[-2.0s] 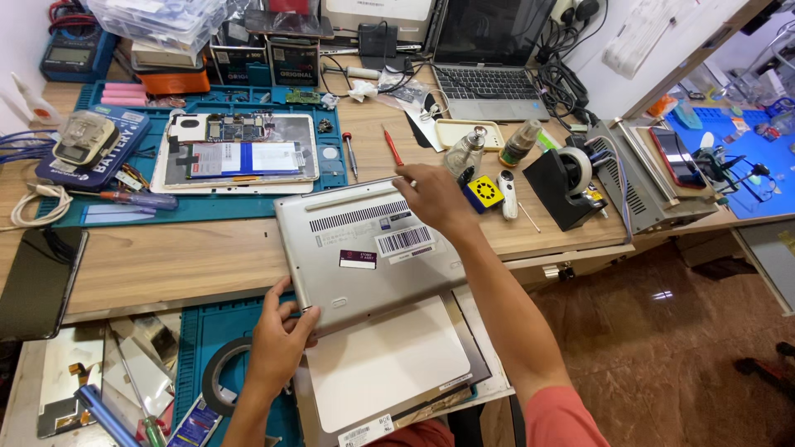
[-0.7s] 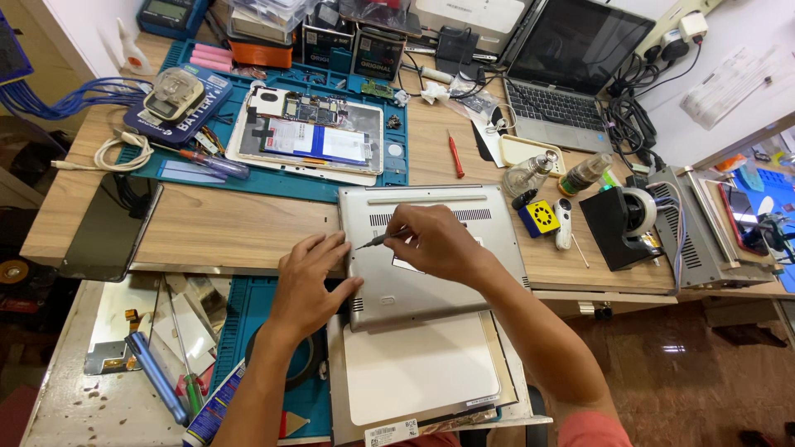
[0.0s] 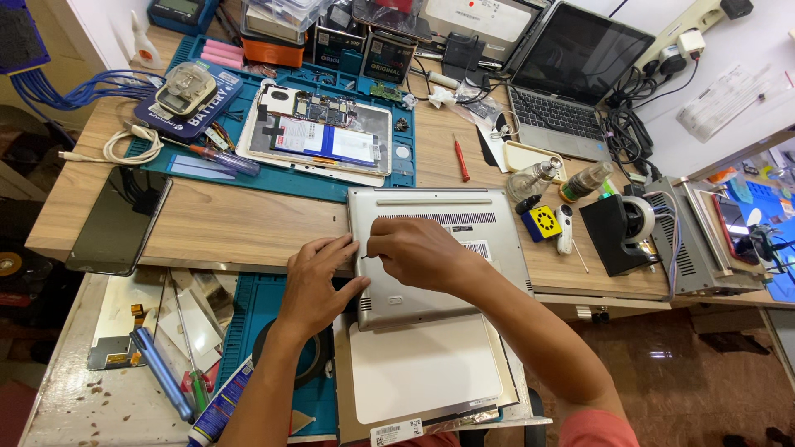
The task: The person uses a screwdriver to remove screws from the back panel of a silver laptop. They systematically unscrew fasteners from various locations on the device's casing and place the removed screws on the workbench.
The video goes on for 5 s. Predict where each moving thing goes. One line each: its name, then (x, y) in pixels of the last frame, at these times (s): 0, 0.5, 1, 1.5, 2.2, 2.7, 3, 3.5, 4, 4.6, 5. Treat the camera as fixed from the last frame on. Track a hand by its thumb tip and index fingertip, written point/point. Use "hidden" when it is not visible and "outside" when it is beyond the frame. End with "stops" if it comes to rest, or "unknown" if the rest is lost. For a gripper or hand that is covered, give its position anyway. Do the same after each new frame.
right hand: (383, 253)/(377, 258) (368, 257)/(366, 246) (374, 254)/(362, 248) (368, 255)/(359, 250) (375, 255)/(362, 227) (370, 259)/(364, 229) (378, 245)/(363, 225) (379, 246)/(369, 232) (380, 248)/(366, 231) (372, 259)/(356, 232) (377, 252)/(359, 231)

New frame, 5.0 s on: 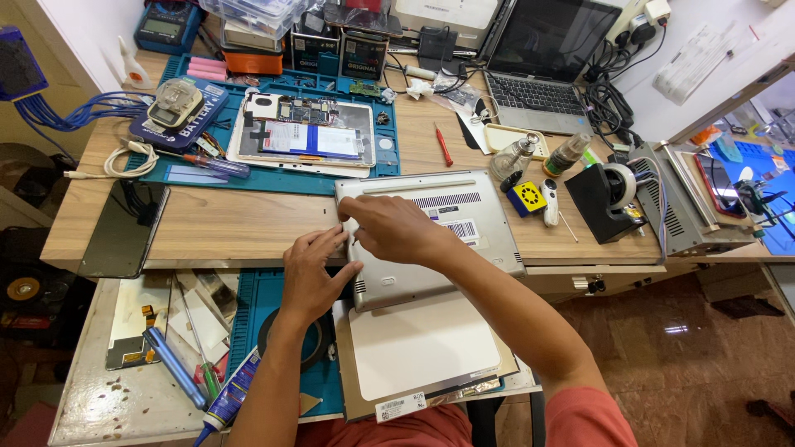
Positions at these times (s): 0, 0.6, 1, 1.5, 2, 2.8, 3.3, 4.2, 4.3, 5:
blue-grey precision screwdriver: (356, 235) (363, 231) (366, 231) (394, 232) (413, 244) (382, 303) (386, 329) (384, 337) stops
left hand: (360, 260)/(347, 233) (360, 261)/(348, 235) (356, 256)/(348, 237) (350, 244)/(348, 245) (345, 243)/(340, 238) (284, 215)/(281, 212) (342, 294)/(344, 299) (360, 298)/(366, 297) (359, 297)/(367, 299) (362, 293)/(366, 306)
right hand: (362, 233)/(344, 215) (358, 241)/(352, 216) (365, 237)/(361, 225) (394, 235)/(393, 222) (411, 248)/(410, 236) (384, 304)/(386, 302) (388, 334)/(389, 341) (381, 348)/(381, 351) (375, 350)/(375, 352) (380, 348)/(377, 345)

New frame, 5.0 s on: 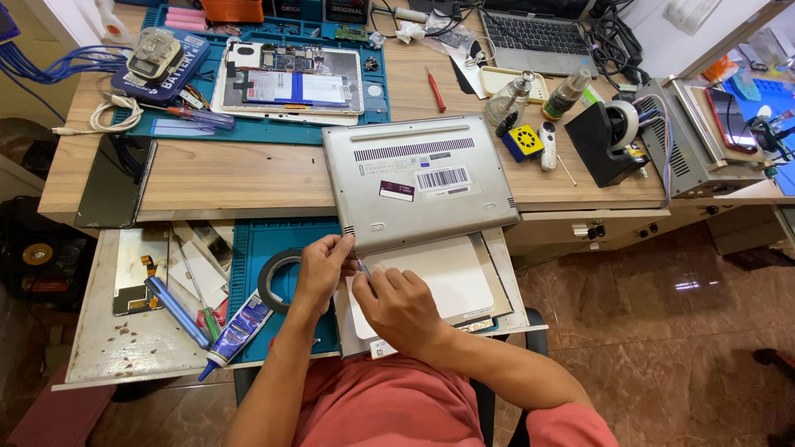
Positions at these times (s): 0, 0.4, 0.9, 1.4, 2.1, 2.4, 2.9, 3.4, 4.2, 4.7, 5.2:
blue-grey precision screwdriver: (365, 269) (362, 269) (363, 273) (366, 276) (369, 275) (362, 267) (363, 267) (363, 269) (384, 271) (424, 262) (420, 260)
left hand: (351, 238)/(356, 250) (350, 239)/(356, 251) (350, 239)/(355, 251) (350, 238)/(355, 250) (345, 241)/(353, 247) (345, 241)/(354, 249) (346, 242)/(355, 248) (341, 247)/(352, 246) (355, 254)/(353, 254) (354, 251)/(347, 261) (348, 248)/(344, 264)
right hand: (366, 283)/(363, 280) (362, 283)/(361, 279) (360, 285)/(360, 279) (364, 286)/(359, 275) (367, 280)/(359, 274) (365, 279)/(367, 276) (365, 281)/(370, 275) (369, 279)/(370, 276) (388, 279)/(388, 277) (423, 267)/(427, 265) (418, 269)/(418, 265)

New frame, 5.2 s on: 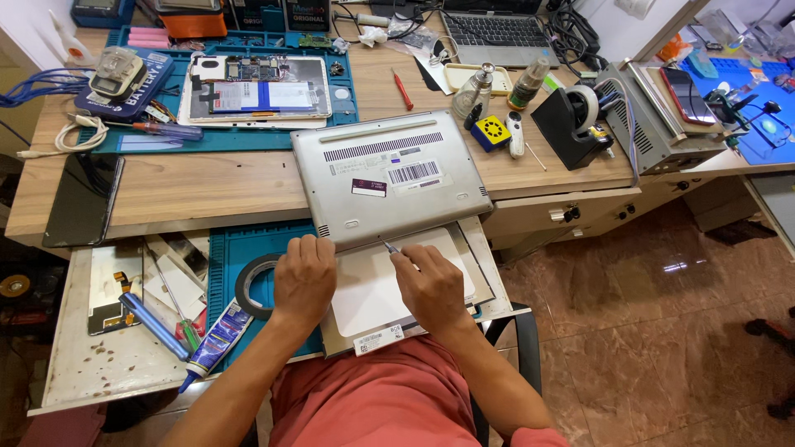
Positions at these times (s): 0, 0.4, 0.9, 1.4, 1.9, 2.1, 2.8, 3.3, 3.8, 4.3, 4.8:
left hand: (324, 247)/(321, 263) (363, 223)/(356, 223) (372, 226)/(367, 222) (345, 150)/(342, 151) (342, 147)/(347, 132) (342, 145)/(347, 132) (342, 149)/(347, 128) (342, 147)/(348, 129) stops

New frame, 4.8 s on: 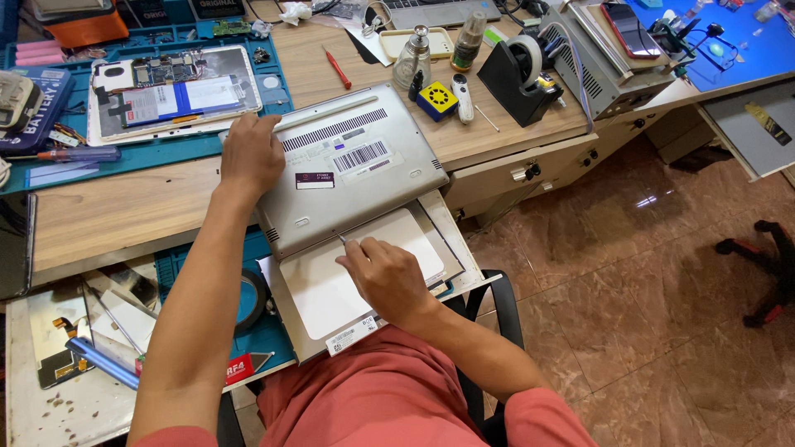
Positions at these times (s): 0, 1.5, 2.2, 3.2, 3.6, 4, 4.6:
blue-grey precision screwdriver: (347, 243) (344, 244) (347, 243) (442, 211) (444, 216) (437, 216) (422, 205)
left hand: (270, 138)/(277, 120) (326, 234)/(333, 230) (325, 235)/(332, 233) (122, 181)/(126, 174) (373, 221)/(370, 182) (372, 226)/(388, 189) (360, 224)/(388, 191)
right hand: (343, 257)/(350, 248) (350, 256)/(353, 253) (354, 253)/(352, 252) (438, 212)/(441, 204) (443, 215)/(443, 210) (436, 215)/(437, 212) (428, 207)/(429, 210)

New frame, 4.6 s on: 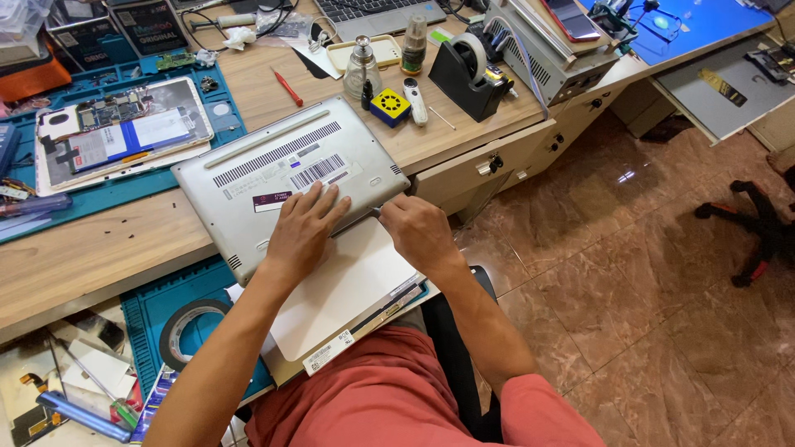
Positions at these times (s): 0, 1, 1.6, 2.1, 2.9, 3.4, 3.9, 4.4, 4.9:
blue-grey precision screwdriver: (379, 211) (386, 210) (381, 209) (384, 210) (435, 194) (436, 195) (435, 194) (429, 191) (427, 190)
left hand: (324, 238)/(347, 201) (323, 233)/(347, 201) (357, 222)/(358, 200) (363, 211)/(366, 207) (362, 211)/(362, 208) (367, 212)/(368, 205) (365, 214)/(366, 209) (368, 215)/(370, 211) (367, 207)/(364, 201)
right hand: (385, 213)/(386, 215) (382, 215)/(387, 205) (387, 212)/(386, 204) (388, 213)/(389, 206) (429, 191)/(432, 188) (430, 192)/(432, 191) (431, 193)/(434, 191) (421, 193)/(427, 187) (423, 193)/(428, 190)

